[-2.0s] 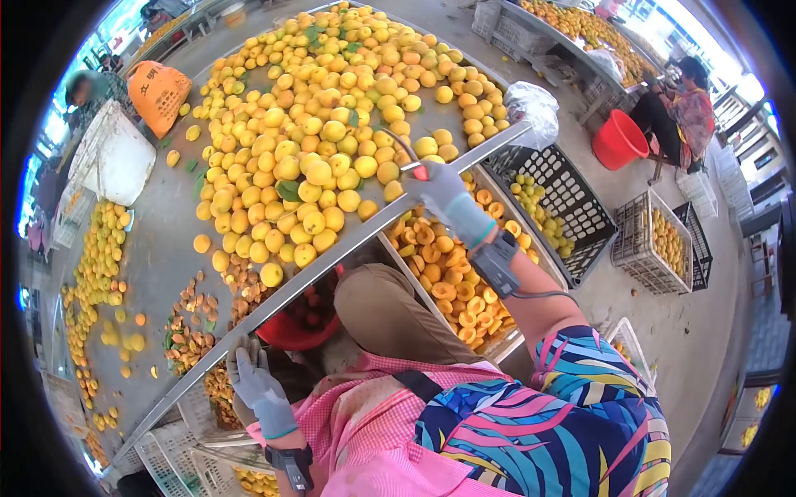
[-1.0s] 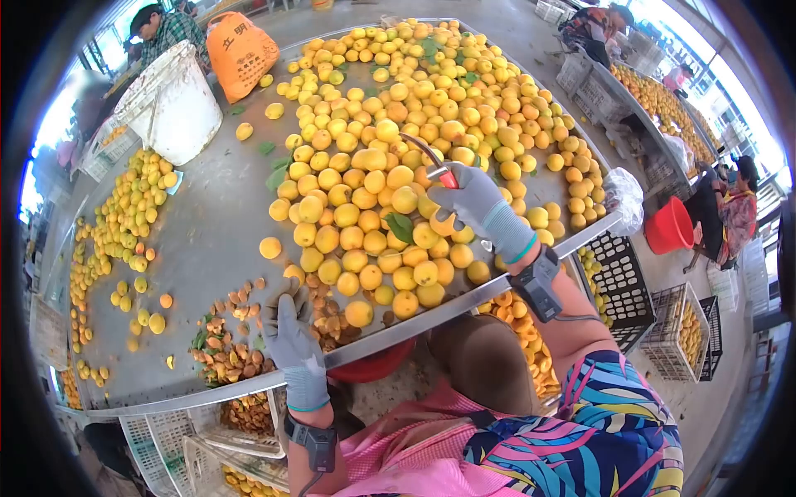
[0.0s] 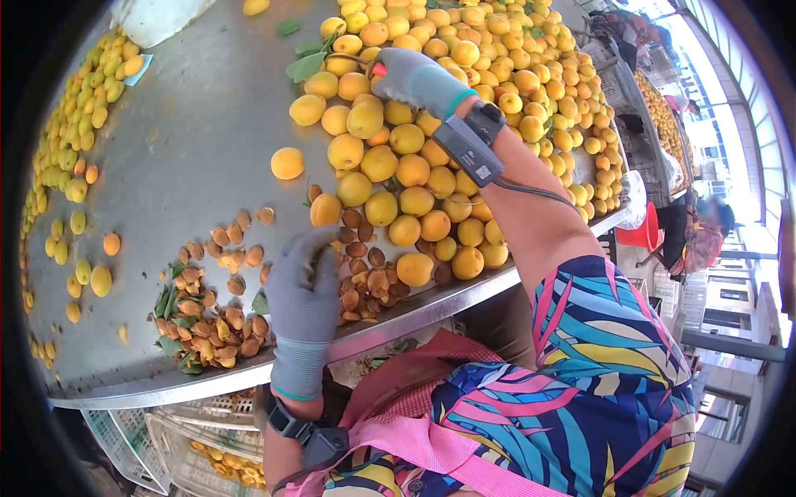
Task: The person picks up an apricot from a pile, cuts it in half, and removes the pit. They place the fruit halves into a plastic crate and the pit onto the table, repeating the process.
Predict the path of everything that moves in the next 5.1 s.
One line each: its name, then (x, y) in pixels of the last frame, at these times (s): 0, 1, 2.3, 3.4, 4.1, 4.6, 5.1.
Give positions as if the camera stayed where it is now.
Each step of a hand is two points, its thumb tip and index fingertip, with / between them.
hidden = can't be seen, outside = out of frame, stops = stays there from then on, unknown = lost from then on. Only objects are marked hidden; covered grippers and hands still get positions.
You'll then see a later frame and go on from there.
red-handled curved knife: (374, 68) (538, 120) (545, 117) (432, 187) (414, 212) (407, 208) (396, 199)
yellow apricot: hidden (501, 125) (522, 128) (365, 167) (351, 202) (366, 195) (356, 182)
bunch of brown apricot pits: (367, 276) (369, 278) (233, 295) stops
left hand: (326, 250)/(327, 230) (378, 293)/(379, 273) (414, 272)/(421, 250) (371, 185)/(331, 134) (327, 217)/(336, 177) (372, 207)/(357, 157) (362, 197)/(352, 171)
right hand: (382, 86)/(384, 74) (526, 122)/(508, 92) (540, 132)/(517, 108) (431, 216)/(416, 134) (413, 247)/(391, 149) (401, 241)/(395, 146) (386, 224)/(397, 131)

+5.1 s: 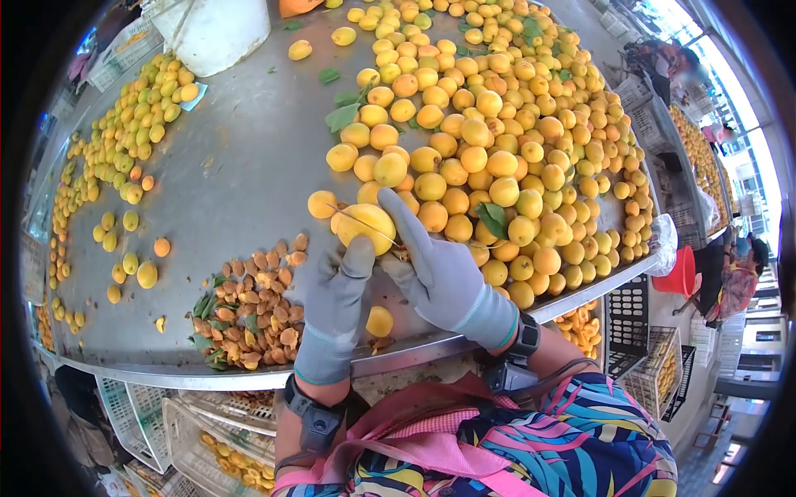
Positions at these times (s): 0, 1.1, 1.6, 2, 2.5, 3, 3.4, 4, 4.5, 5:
red-handled curved knife: (396, 246) (378, 245) (379, 247) (379, 265) (379, 266) (593, 386) hidden hidden hidden (656, 405)
yellow apricot: (366, 230) (353, 232) (351, 235) (344, 247) (340, 279) (414, 371) (544, 417) (542, 393) (546, 386) (539, 428)
apricot half: hidden hidden hidden hidden (361, 252) (597, 374) (594, 330) hidden hidden hidden
left hand: (367, 243)/(368, 219) (368, 240)/(343, 205) (372, 246)/(339, 210) (366, 252)/(341, 213) (337, 316)/(342, 286) (420, 392)/(405, 351) (553, 423)/(549, 384) (553, 394)/(541, 361) (551, 397)/(548, 357) (548, 435)/(547, 402)
right hand: (388, 267)/(398, 189) (373, 266)/(381, 194) (373, 270)/(374, 196) (370, 283)/(370, 210) (379, 292)/(370, 248) (593, 400)/(588, 375) (589, 341)/(591, 336) (594, 295)/(593, 294) (590, 311)/(589, 312) (663, 398)/(642, 408)

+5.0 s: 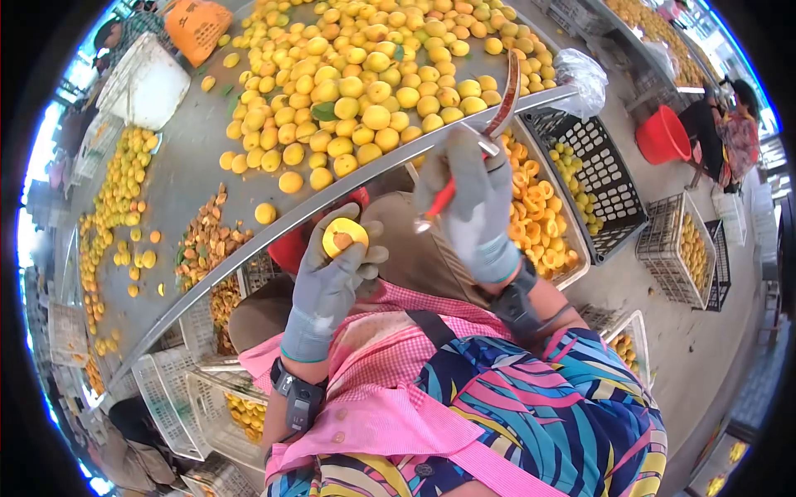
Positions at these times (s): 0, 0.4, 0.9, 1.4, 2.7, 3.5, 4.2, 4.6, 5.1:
red-handled curved knife: (473, 152) (388, 181) (336, 197) (320, 186) (344, 187) (249, 203) (401, 191) (545, 234) (519, 204)
yellow apricot: (345, 239) (328, 252) (325, 265) (341, 281) (292, 243) (256, 263) (370, 206) hidden hidden
left hand: (354, 244)/(351, 211) (351, 252)/(341, 231) (355, 254)/(339, 236) (374, 299)/(370, 270) (288, 246)/(289, 230) (250, 264)/(257, 247) (347, 214)/(361, 191) (354, 210)/(365, 193) (305, 218)/(319, 202)
right hand: (459, 132)/(442, 163) (338, 184)/(336, 173) (287, 220)/(290, 215) (297, 188)/(328, 241) (325, 194)/(324, 203) (243, 216)/(244, 207) (387, 209)/(384, 200) (529, 229)/(531, 229) (505, 205)/(506, 201)

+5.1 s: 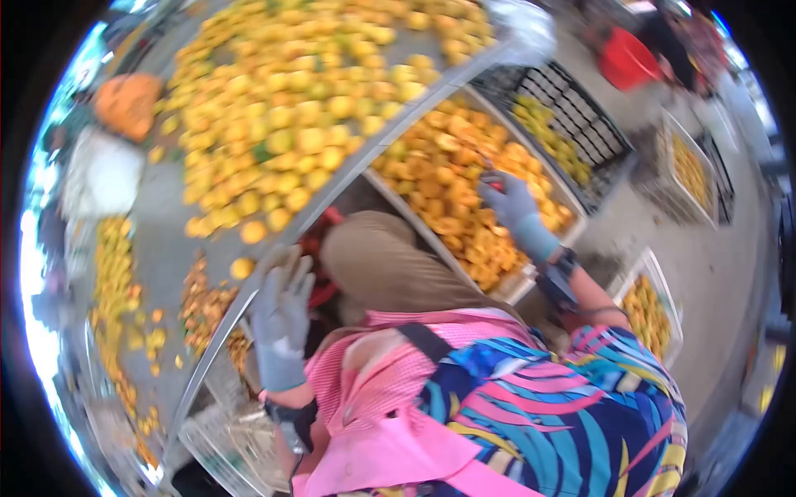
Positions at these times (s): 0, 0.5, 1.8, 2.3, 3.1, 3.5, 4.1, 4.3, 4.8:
red-handled curved knife: (494, 181) (322, 111) (251, 292) (234, 337) (228, 342) (220, 355) (239, 351) (245, 344) (253, 356)
yellow apricot: hidden hidden (235, 325) (218, 346) (230, 351) (219, 368) (227, 358) (226, 355) (232, 361)
left hand: (268, 274)/(280, 250) (234, 307)/(237, 286) (217, 336)/(231, 302) (208, 361)/(220, 326) (210, 370)/(224, 329) (207, 379)/(218, 338) (215, 375)/(229, 338) (208, 374)/(221, 331) (212, 380)/(229, 330)
right hand: (479, 188)/(479, 181) (312, 131)/(317, 119) (239, 321)/(236, 282) (234, 361)/(216, 328) (227, 359)/(209, 319) (222, 372)/(194, 332) (219, 344)/(217, 342) (227, 338)/(226, 343) (264, 367)/(221, 329)

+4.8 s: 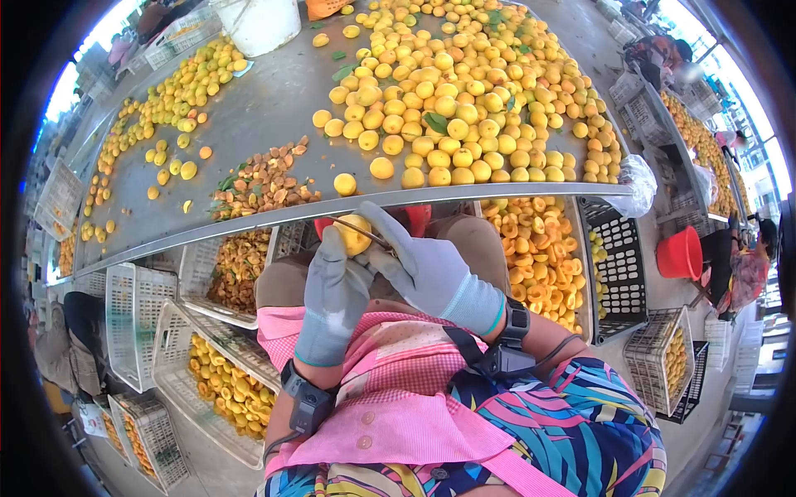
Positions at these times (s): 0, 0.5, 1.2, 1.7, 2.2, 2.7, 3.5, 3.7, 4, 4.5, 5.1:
red-handled curved knife: (383, 245) (386, 245) (402, 232) (399, 224) (424, 229) (426, 229) (432, 242) (434, 246) (427, 238) (438, 254) (470, 251)
yellow apricot: (352, 234) (363, 232) (377, 218) (394, 208) (416, 213) (422, 216) (426, 217) (424, 215) (417, 214) (423, 232) (441, 262)
left hand: (320, 232)/(365, 210) (357, 233)/(367, 212) (393, 231)/(384, 209) (393, 210)/(408, 206) (406, 212)/(418, 204) (424, 213)/(423, 205) (432, 214)/(422, 205) (434, 210)/(409, 200) (419, 204)/(409, 196) (418, 227)/(414, 216) (434, 260)/(457, 243)
right hand: (380, 262)/(377, 202) (379, 265)/(386, 194) (388, 253)/(400, 188) (404, 242)/(411, 203) (426, 249)/(433, 200) (429, 252)/(439, 201) (433, 258)/(444, 206) (435, 256)/(448, 201) (426, 256)/(440, 203) (433, 269)/(440, 224) (466, 266)/(457, 246)

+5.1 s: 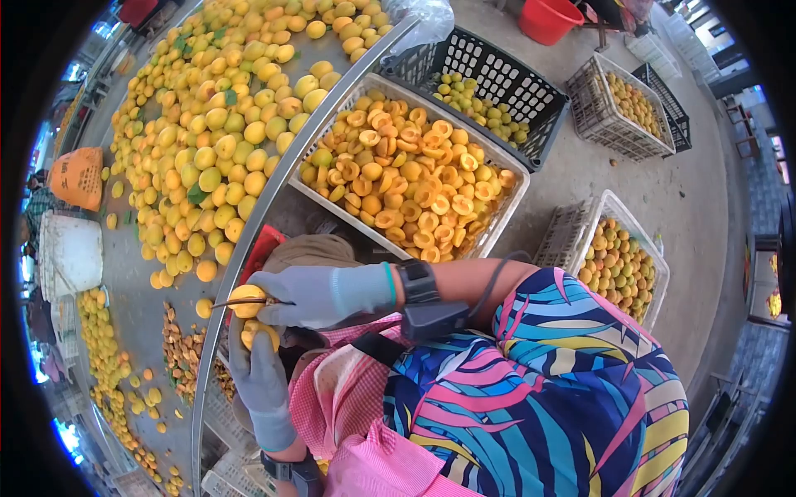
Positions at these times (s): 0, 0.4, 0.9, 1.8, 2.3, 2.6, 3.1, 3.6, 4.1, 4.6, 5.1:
red-handled curved knife: (267, 301) (350, 192) (327, 197) (238, 225) (195, 368) (205, 368) (181, 339) (192, 318) (195, 267) (346, 190) (256, 248)
yellow apricot: (259, 335) (266, 310) (253, 302) (262, 331) (258, 364) (266, 361) (278, 356) (280, 358) (238, 355) (184, 343) (215, 284)
apricot half: (246, 299) (341, 185) hidden hidden hidden hidden hidden hidden hidden hidden hidden
left hand: (258, 335)/(248, 314) (260, 312)/(255, 281) (250, 301)/(242, 278) (270, 333)/(257, 304) (276, 352)/(266, 339) (285, 350)/(277, 337) (300, 351)/(295, 343) (302, 354)/(298, 348) (250, 352)/(244, 333) (169, 338)/(186, 329) (192, 280)/(208, 254)
right hand: (268, 325)/(260, 305) (335, 197)/(348, 201) (325, 164)/(328, 177) (214, 236)/(205, 238) (192, 401)/(172, 387) (200, 406)/(191, 389) (177, 365)/(196, 376) (177, 310)/(198, 340) (174, 237)/(180, 265) (327, 188)/(329, 213) (244, 270)/(243, 257)

